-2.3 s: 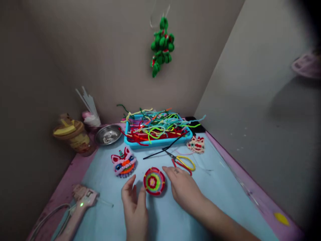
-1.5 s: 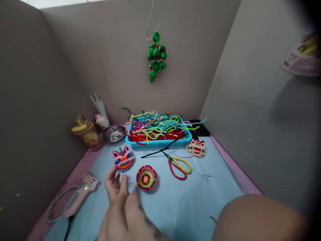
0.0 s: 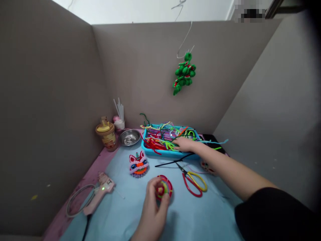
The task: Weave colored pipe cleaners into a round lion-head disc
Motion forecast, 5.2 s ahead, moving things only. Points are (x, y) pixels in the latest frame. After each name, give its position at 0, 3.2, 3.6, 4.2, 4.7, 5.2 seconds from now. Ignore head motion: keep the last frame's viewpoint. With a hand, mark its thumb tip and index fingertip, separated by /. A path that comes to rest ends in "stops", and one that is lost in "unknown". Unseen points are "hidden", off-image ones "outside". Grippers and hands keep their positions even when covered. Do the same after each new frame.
dark purple pipe cleaner: hidden hidden (170, 119) (191, 119) hidden hidden
right hand: (174, 149)/(172, 144) (163, 125)/(162, 125) (173, 114)/(173, 117) (197, 117)/(195, 119) (197, 140)/(193, 137) (196, 138)/(193, 137)

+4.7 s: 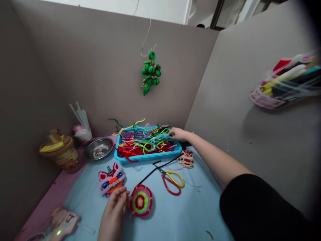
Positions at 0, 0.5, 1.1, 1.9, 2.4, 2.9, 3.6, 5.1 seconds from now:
dark purple pipe cleaner: hidden hidden hidden hidden (174, 100) (138, 173) (148, 193) (143, 190)
left hand: (130, 192)/(126, 189) (128, 193)/(125, 190) (124, 193)/(121, 190) (123, 195)/(121, 192) (121, 194)/(119, 190) (133, 205)/(127, 179) (128, 201)/(127, 188) (112, 198)/(111, 194)
right hand: (172, 139)/(169, 137) (171, 137)/(169, 136) (172, 136)/(172, 136) (172, 127)/(172, 127) (185, 98)/(182, 97) (155, 168)/(151, 166) (172, 189)/(172, 183) (174, 187)/(169, 183)

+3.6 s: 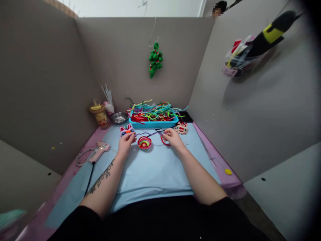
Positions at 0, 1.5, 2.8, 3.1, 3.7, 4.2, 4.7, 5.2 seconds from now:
dark purple pipe cleaner: (148, 135) (145, 134) (150, 132) (151, 138) (149, 150) (150, 152) (150, 153) (150, 144)
left hand: (136, 134)/(136, 133) (128, 131)/(127, 132) (130, 132)/(129, 140) (136, 134)/(135, 138) (146, 139)/(146, 143) (145, 141)/(148, 139) (146, 143)/(149, 141) (147, 143)/(148, 143)
right hand: (163, 135)/(164, 133) (166, 137)/(163, 136) (174, 130)/(173, 129) (170, 133)/(165, 129) (148, 143)/(146, 143) (149, 144)/(148, 145) (149, 146)/(149, 147) (150, 144)/(151, 145)

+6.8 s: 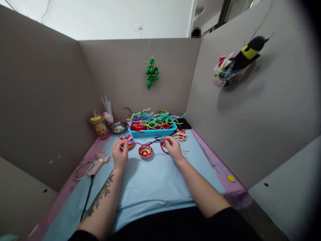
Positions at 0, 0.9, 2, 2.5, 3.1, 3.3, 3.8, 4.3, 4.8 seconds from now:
dark purple pipe cleaner: (145, 144) (152, 142) (143, 144) (138, 143) (139, 145) (139, 147) (136, 148) (132, 150) (128, 152)
light purple pipe cleaner: hidden hidden hidden hidden hidden hidden hidden (157, 106) (154, 121)
left hand: (126, 143)/(127, 144) (133, 144)/(133, 146) (121, 142)/(122, 143) (126, 143)/(125, 138) (137, 149)/(138, 149) (137, 150)/(139, 150) (138, 149)/(140, 149) (138, 149)/(140, 149) (136, 144)/(137, 146)
right hand: (165, 140)/(163, 140) (174, 139)/(171, 139) (165, 147)/(162, 146) (153, 141)/(149, 139) (149, 120)/(150, 120) (149, 122)/(151, 121) (150, 123)/(151, 122) (159, 106)/(157, 109) (156, 119)/(155, 123)

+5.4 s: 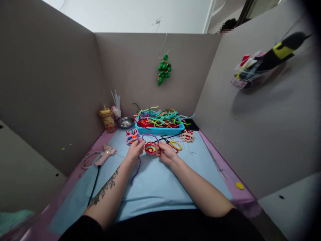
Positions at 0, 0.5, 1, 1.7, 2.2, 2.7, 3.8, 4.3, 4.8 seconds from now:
light purple pipe cleaner: (152, 137) (152, 139) (154, 139) (154, 142) (159, 141) (164, 137) (158, 142) stops
left hand: (146, 141)/(143, 144) (141, 139)/(140, 141) (143, 140)/(143, 143) (152, 146)/(149, 150) (154, 147)/(151, 150) (153, 145)/(151, 149) (156, 149)/(151, 152) (154, 146)/(151, 149) (153, 148)/(150, 150)
right hand: (157, 142)/(159, 145) (165, 139)/(166, 143) (167, 142)/(165, 141) (155, 148)/(153, 147) (156, 148)/(155, 149) (156, 148)/(154, 147) (156, 150)/(155, 151) (156, 148)/(155, 150) (155, 151)/(153, 151)

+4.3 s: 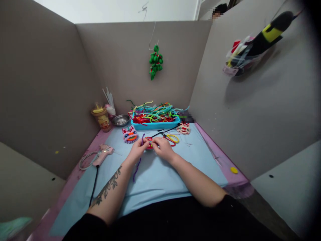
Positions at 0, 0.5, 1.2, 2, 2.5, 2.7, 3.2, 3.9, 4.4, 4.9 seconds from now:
dark purple pipe cleaner: (139, 161) (138, 162) (137, 161) (144, 160) (149, 142) (148, 143) (146, 144) (144, 144) (145, 142) (142, 162)
light purple pipe cleaner: (155, 139) (153, 139) (152, 140) (151, 141) (154, 142) (154, 142) (154, 143) (154, 143) (154, 142) (154, 149)

